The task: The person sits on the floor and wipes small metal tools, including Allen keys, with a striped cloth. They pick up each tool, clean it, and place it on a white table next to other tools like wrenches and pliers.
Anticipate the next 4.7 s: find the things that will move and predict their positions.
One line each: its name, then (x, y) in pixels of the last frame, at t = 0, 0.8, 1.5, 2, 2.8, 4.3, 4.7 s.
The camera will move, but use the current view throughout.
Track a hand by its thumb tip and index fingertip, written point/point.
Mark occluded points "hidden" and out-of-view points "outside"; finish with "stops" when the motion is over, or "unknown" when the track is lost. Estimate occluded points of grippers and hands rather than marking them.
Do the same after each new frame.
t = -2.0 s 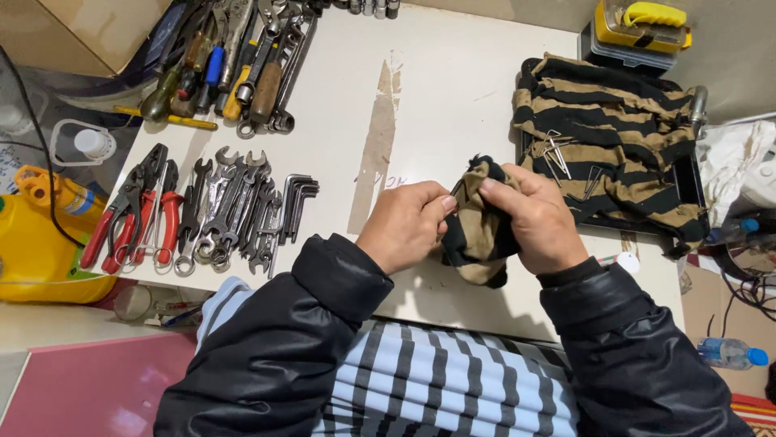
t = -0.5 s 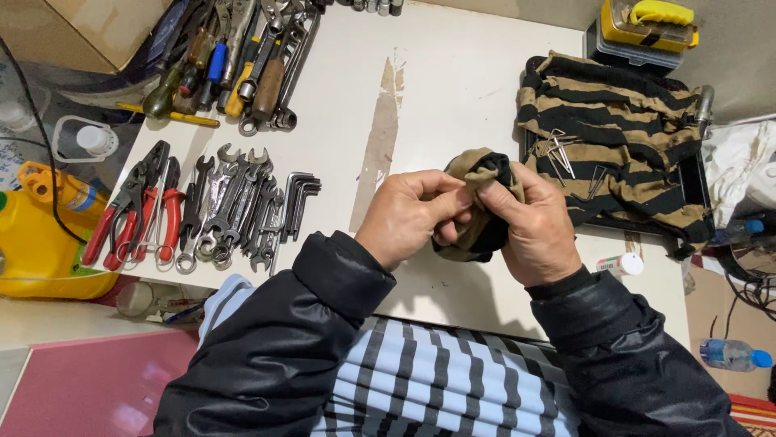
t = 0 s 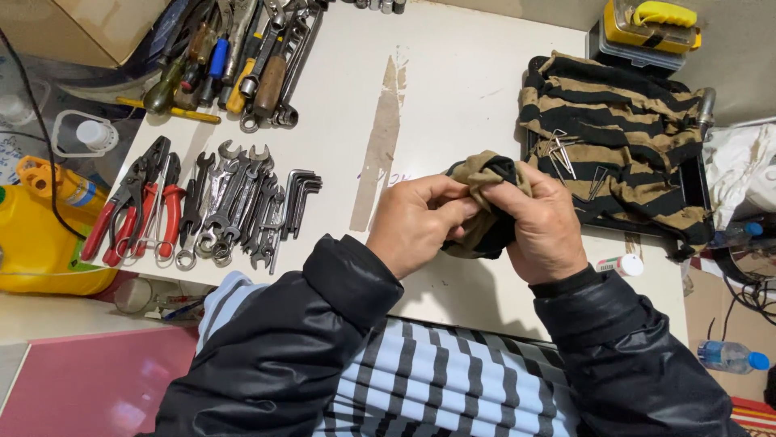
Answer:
black and tan striped wiping cloth: (485, 204) (490, 207) (491, 197) (495, 199) (487, 210) (484, 234) (485, 221)
left hand: (474, 205)/(475, 195) (478, 210)/(483, 209) (482, 214)/(486, 216) (489, 225)/(494, 227) (483, 208)/(482, 212) (470, 193)/(477, 191) (470, 208)/(472, 209)
right hand: (479, 180)/(480, 176) (484, 186)/(483, 178) (500, 178)/(497, 182) (499, 179)/(495, 176) (497, 178)/(496, 191) (503, 187)/(489, 190) (489, 195)/(487, 202)

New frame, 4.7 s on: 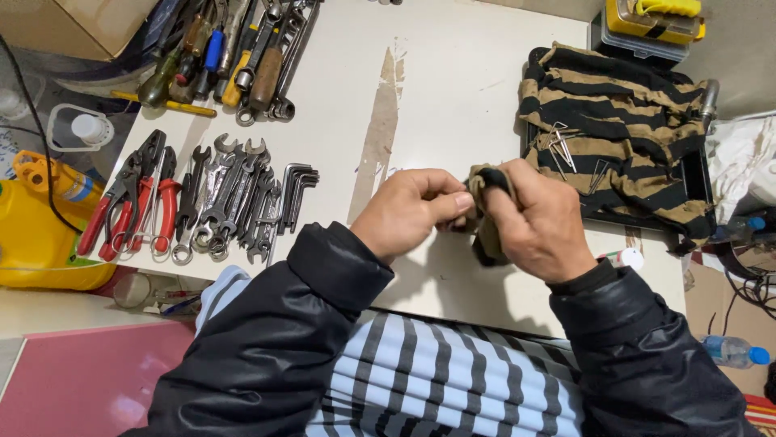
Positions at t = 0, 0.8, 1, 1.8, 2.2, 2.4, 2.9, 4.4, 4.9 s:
black and tan striped wiping cloth: (487, 212) (483, 229) (473, 224) (489, 212) (466, 197) (478, 213) (483, 213) (471, 199) (465, 230)
dark L-shaped Allen key: hidden hidden hidden (444, 181) hidden hidden hidden (451, 173) (464, 182)
left hand: (472, 199)/(474, 201) (466, 201)/(468, 191) (463, 190)/(461, 182) (451, 186)/(447, 183) (463, 204)/(463, 198) (461, 199)/(462, 193) (467, 204)/(466, 198) (453, 163)/(454, 159) (461, 163)/(467, 165)
right hand: (492, 186)/(490, 193) (485, 189)/(479, 196) (493, 174)/(483, 179) (505, 176)/(495, 176) (474, 186)/(467, 183) (487, 190)/(480, 186) (482, 183)/(477, 190) (490, 171)/(478, 184) (464, 201)/(466, 208)

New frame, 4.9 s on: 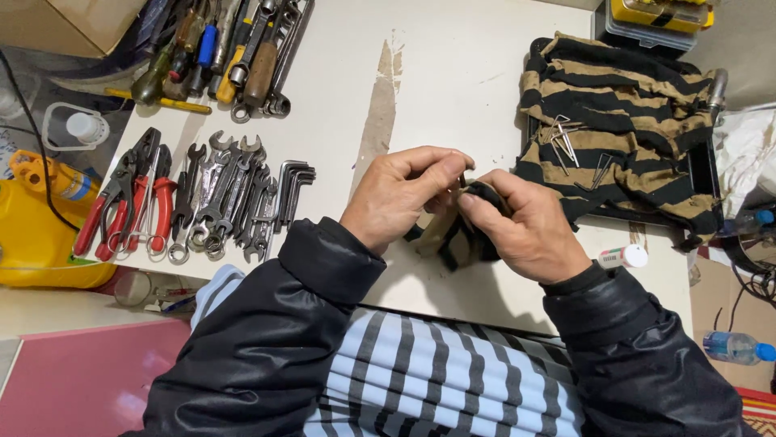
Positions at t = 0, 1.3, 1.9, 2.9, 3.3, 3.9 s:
black and tan striped wiping cloth: (463, 228) (491, 198) (492, 190) (486, 202) (502, 201) (489, 213)
dark L-shaped Allen key: (462, 180) (474, 182) (469, 173) (483, 172) (490, 171) (510, 158)
left hand: (459, 160)/(465, 162) (471, 186)/(470, 185) (471, 181)/(469, 175) (472, 179)/(471, 167) (487, 179)/(492, 171) (482, 176)/(475, 170)
right hand: (463, 199)/(464, 206) (496, 148)/(489, 156) (504, 148)/(502, 154) (490, 150)/(488, 162) (517, 147)/(499, 154) (506, 165)/(491, 170)

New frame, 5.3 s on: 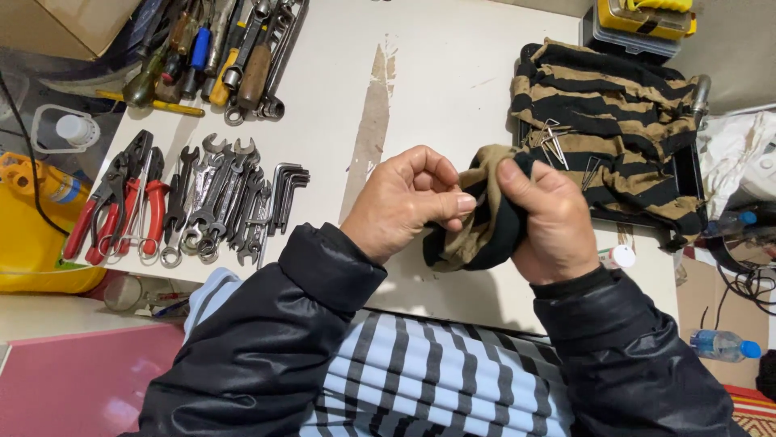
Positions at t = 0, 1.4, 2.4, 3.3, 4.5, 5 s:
black and tan striped wiping cloth: (486, 212) (493, 215) (477, 218) (488, 208) (489, 208) (483, 231)
dark L-shaped Allen key: hidden hidden (498, 167) (475, 176) (462, 176) (468, 173)
left hand: (470, 203)/(454, 181) (484, 190)/(483, 177) (470, 182)/(473, 193) (463, 178)/(469, 193) (445, 175)/(454, 180) (451, 169)/(456, 172)
right hand: (496, 162)/(486, 171) (508, 161)/(492, 163) (493, 175)/(494, 180) (496, 156)/(498, 165) (484, 173)/(484, 177) (497, 175)/(495, 185)

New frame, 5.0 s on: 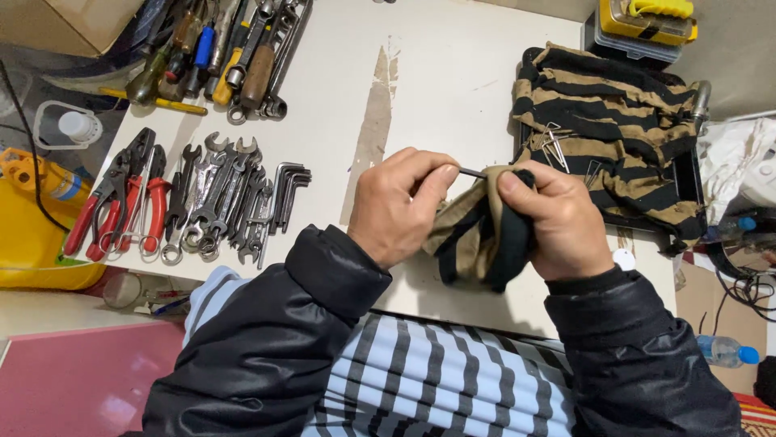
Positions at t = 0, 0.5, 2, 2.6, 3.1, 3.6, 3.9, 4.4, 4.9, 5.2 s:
black and tan striped wiping cloth: (484, 231) (477, 225) (478, 211) (486, 202) (487, 203) (478, 213) (484, 208) (488, 225) (473, 232) (464, 220)
dark L-shaped Allen key: (470, 172) (455, 161) hidden hidden (474, 192) hidden hidden hidden (447, 206) (413, 185)
left hand: (453, 169)/(458, 171) (471, 178)/(470, 164) (468, 201)/(472, 215) (470, 204)/(480, 200) (474, 207)/(477, 196) (473, 215)/(477, 207) (473, 221)/(479, 215) (470, 209)/(478, 206) (440, 212)/(450, 213) (409, 202)/(420, 206)
right hand: (498, 175)/(496, 184) (485, 176)/(479, 177) (482, 179)/(477, 171) (492, 165)/(487, 152) (505, 163)/(502, 147) (489, 171)/(489, 159) (487, 163)/(486, 151) (488, 169)/(486, 175) (467, 187)/(456, 190) (471, 169)/(466, 182)

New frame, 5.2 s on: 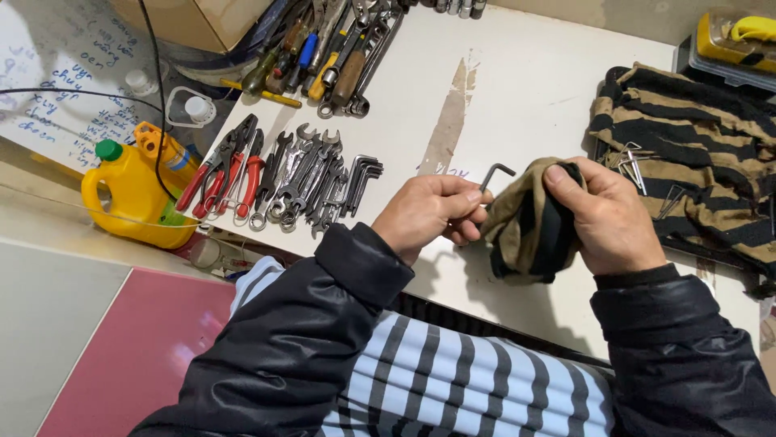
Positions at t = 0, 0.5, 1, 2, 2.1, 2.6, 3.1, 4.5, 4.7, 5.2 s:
black and tan striped wiping cloth: (533, 221) (509, 237) (505, 211) (483, 239) (482, 243) (488, 242) (499, 260) (492, 247) (498, 249) (530, 251)
dark L-shaped Allen key: (487, 182) hidden hidden (458, 171) (461, 176) (479, 181) (401, 168) hidden hidden (365, 167)
left hand: (482, 196)/(491, 203) (497, 216)/(500, 212) (495, 222)/(496, 209) (467, 197)/(457, 187) (471, 201)/(461, 188) (485, 179)/(482, 198) (401, 138)/(400, 153) (363, 179)/(360, 178) (373, 171)/(371, 165) (437, 189)/(431, 180)
right hand: (547, 173)/(540, 185) (511, 192)/(508, 204) (507, 201)/(512, 213) (484, 186)/(472, 185) (471, 203)/(468, 185) (501, 222)/(499, 213) (509, 236)/(511, 233) (532, 236)/(527, 217) (526, 223)/(525, 195) (704, 186)/(703, 178)

